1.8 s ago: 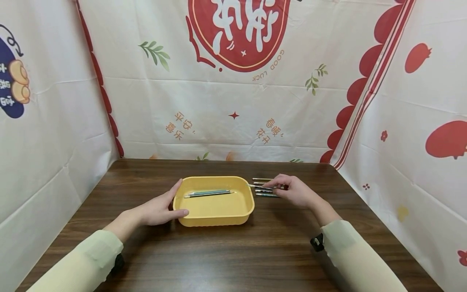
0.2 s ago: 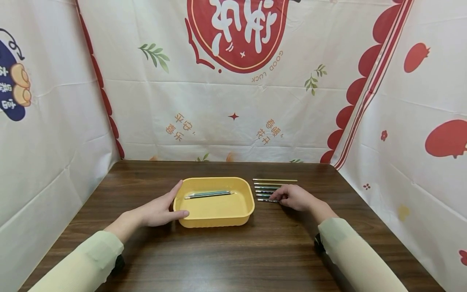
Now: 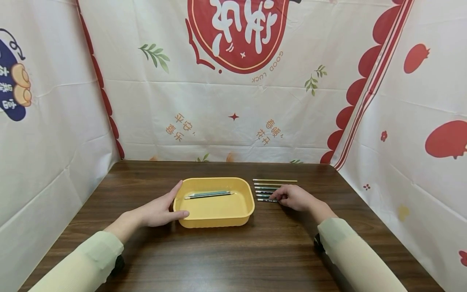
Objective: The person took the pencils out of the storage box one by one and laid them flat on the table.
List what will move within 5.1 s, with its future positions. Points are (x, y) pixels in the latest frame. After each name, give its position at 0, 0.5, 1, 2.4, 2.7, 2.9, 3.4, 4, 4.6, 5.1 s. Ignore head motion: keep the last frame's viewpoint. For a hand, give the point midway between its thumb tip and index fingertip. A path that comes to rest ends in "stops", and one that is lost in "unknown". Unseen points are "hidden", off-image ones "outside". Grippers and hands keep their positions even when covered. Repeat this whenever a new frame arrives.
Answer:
right hand: (282, 200) (283, 200) (283, 200) (249, 187) (238, 186) (232, 187) (224, 187) (219, 192) (217, 199) (218, 200)

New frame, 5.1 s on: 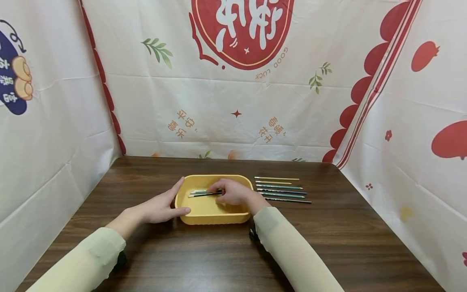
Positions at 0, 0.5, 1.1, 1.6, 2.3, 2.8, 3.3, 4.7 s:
dark blue pencil: (212, 194) (214, 197) (214, 200) (215, 200) (216, 198) (215, 195) (217, 189) (279, 192)
right hand: (219, 198) (218, 199) (219, 200) (220, 200) (219, 200) (217, 197) (219, 191) (282, 192)

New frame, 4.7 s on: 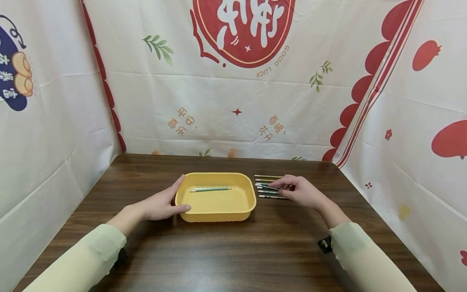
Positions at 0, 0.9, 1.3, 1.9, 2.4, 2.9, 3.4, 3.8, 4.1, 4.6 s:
dark blue pencil: (279, 190) (285, 204) stops
right hand: (282, 190) (286, 203) (286, 204) (286, 202) (285, 202) (285, 202) (285, 200) (279, 196) (270, 193) (254, 189)

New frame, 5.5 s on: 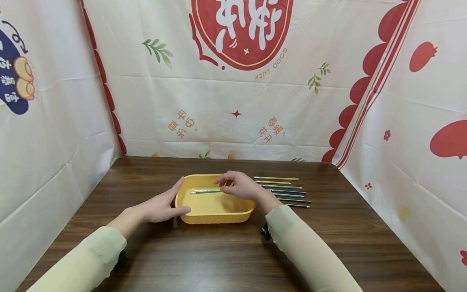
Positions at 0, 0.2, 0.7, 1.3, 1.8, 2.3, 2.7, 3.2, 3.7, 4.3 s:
green pencil: (211, 192) (211, 192) (211, 192) (211, 192) (216, 198) (218, 200) (219, 199) (219, 195) (223, 186) (252, 185)
right hand: (226, 187) (223, 188) (219, 190) (216, 196) (218, 200) (219, 201) (220, 201) (218, 198) (221, 188) (251, 186)

